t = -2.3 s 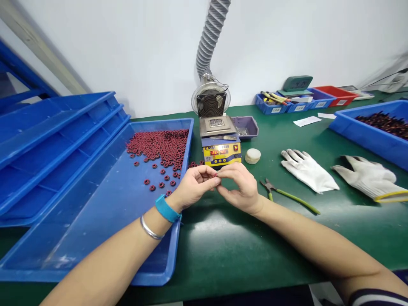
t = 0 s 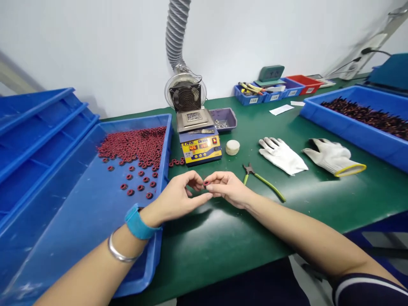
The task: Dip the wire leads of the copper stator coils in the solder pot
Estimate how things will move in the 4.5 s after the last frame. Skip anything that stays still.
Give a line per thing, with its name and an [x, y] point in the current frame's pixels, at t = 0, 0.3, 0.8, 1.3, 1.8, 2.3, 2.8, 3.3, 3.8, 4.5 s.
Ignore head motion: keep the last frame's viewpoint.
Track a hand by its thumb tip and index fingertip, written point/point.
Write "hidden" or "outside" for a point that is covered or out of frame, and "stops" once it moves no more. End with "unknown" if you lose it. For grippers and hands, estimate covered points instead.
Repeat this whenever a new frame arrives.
red wound ring coil: [205, 184] [207, 187] [208, 189] [214, 174] [197, 99] [184, 103] [185, 107] [176, 100] [186, 170] [110, 177]
left hand: [211, 194]/[203, 188] [212, 186]/[198, 196] [199, 175]/[186, 186] [186, 158]/[181, 171] [206, 187]/[201, 186] [207, 193]/[202, 189] [207, 194]/[202, 190] [207, 186]/[202, 183] [195, 167]/[193, 171] [121, 168]/[117, 174]
right hand: [205, 188]/[205, 183] [206, 191]/[203, 191] [210, 189]/[204, 188] [216, 173]/[210, 169] [201, 101]/[200, 103] [190, 105]/[189, 99] [191, 110]/[188, 103] [181, 100]/[183, 105] [192, 174]/[190, 171] [192, 192]/[187, 190]

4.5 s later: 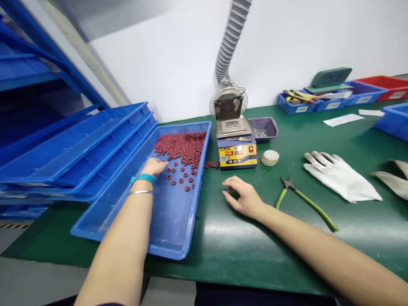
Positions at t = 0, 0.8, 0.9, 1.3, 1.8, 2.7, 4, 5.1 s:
red wound ring coil: hidden hidden hidden hidden [223, 183] [243, 162] [227, 116] [221, 156]
left hand: [171, 162]/[168, 166] [199, 155]/[194, 151] [199, 155]/[194, 151] [186, 143]/[181, 144] [179, 142]/[174, 144] [234, 180]/[228, 173] [236, 210]/[234, 199] [230, 165]/[226, 162]

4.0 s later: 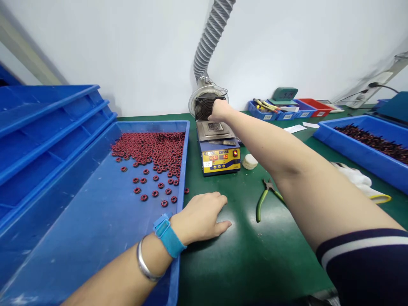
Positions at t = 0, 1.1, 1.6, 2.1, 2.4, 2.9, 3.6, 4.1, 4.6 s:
red wound ring coil: [209, 117] [215, 164] [153, 157] [119, 189] stops
red wound ring coil: [210, 205] [210, 205] [210, 205] [213, 197] [220, 184] [222, 189] [228, 196] [226, 122] [212, 117]
left hand: [228, 224]/[224, 210] [226, 175]/[217, 170] [159, 163]/[156, 159] [135, 167]/[116, 174] [214, 175]/[200, 185] [223, 185]/[208, 189] [197, 151]/[185, 181] [236, 204]/[222, 207] [235, 211]/[223, 207]
right hand: [210, 119]/[211, 110] [215, 168]/[220, 162] [215, 214]/[215, 197] [211, 204]/[213, 198] [221, 190]/[218, 183] [224, 190]/[220, 183] [231, 195]/[223, 193] [225, 125]/[223, 123] [213, 121]/[212, 115]

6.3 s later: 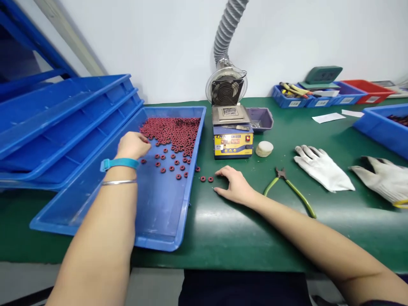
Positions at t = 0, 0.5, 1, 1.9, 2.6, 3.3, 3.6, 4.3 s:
red wound ring coil: [211, 179] [214, 179] [214, 181] [219, 173] [232, 158] [234, 154] [234, 154] [230, 155]
left hand: [151, 146]/[149, 144] [146, 161]/[137, 159] [136, 154]/[130, 154] [172, 131]/[165, 129] [220, 140]/[213, 159] [212, 153]/[210, 158] [229, 154]/[222, 158] [229, 155]/[226, 153]
right hand: [217, 188]/[216, 177] [213, 182]/[214, 180] [215, 183]/[216, 182] [216, 179]/[218, 175] [228, 164]/[233, 160] [229, 161]/[234, 157] [228, 161]/[234, 157] [232, 158]/[232, 155]

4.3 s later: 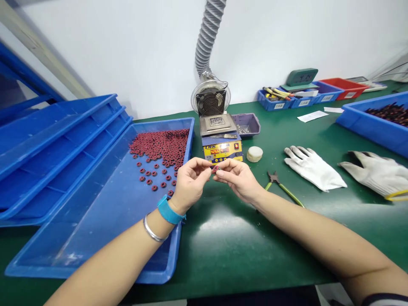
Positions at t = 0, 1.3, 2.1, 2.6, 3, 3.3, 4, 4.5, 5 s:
red wound ring coil: [215, 170] [214, 108] [208, 111] [210, 136] [213, 162] [216, 163] [214, 170] [228, 147] [225, 111]
left hand: [215, 169]/[212, 167] [223, 176]/[218, 177] [225, 179]/[219, 181] [224, 175]/[218, 172] [221, 168]/[214, 169] [221, 169]/[214, 168] [215, 166]/[210, 170] [216, 170]/[211, 165] [220, 173]/[214, 169]
right hand: [216, 173]/[218, 168] [217, 112]/[218, 112] [212, 115]/[212, 108] [209, 138]/[216, 135] [215, 171]/[216, 169] [217, 169]/[218, 166] [218, 168]/[217, 166] [225, 144]/[228, 144] [228, 112]/[228, 117]

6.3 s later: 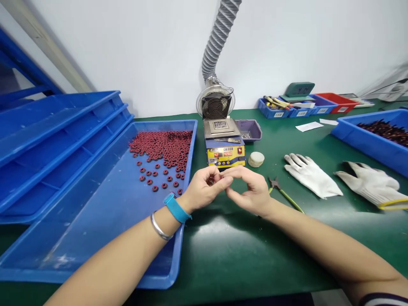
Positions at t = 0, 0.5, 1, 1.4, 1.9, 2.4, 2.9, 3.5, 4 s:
red wound ring coil: [222, 175] [224, 171] [124, 185] [128, 183] [132, 182] [132, 182] [132, 182] [132, 182] hidden
red wound ring coil: hidden hidden [198, 195] [221, 159] [232, 115] [222, 117] [222, 119] [220, 163] [170, 155]
left hand: [234, 179]/[217, 185] [234, 172]/[222, 174] [136, 181]/[127, 182] [163, 142]/[155, 142] [232, 211]/[231, 196] [231, 213]/[229, 200] [231, 213]/[229, 201] [230, 173]/[222, 169] [173, 158]/[171, 155]
right hand: [226, 185]/[222, 182] [222, 178]/[224, 176] [197, 205]/[198, 197] [217, 163]/[217, 158] [229, 118]/[231, 117] [223, 119]/[223, 113] [221, 120]/[222, 114] [219, 165]/[224, 161] [210, 193]/[210, 183]

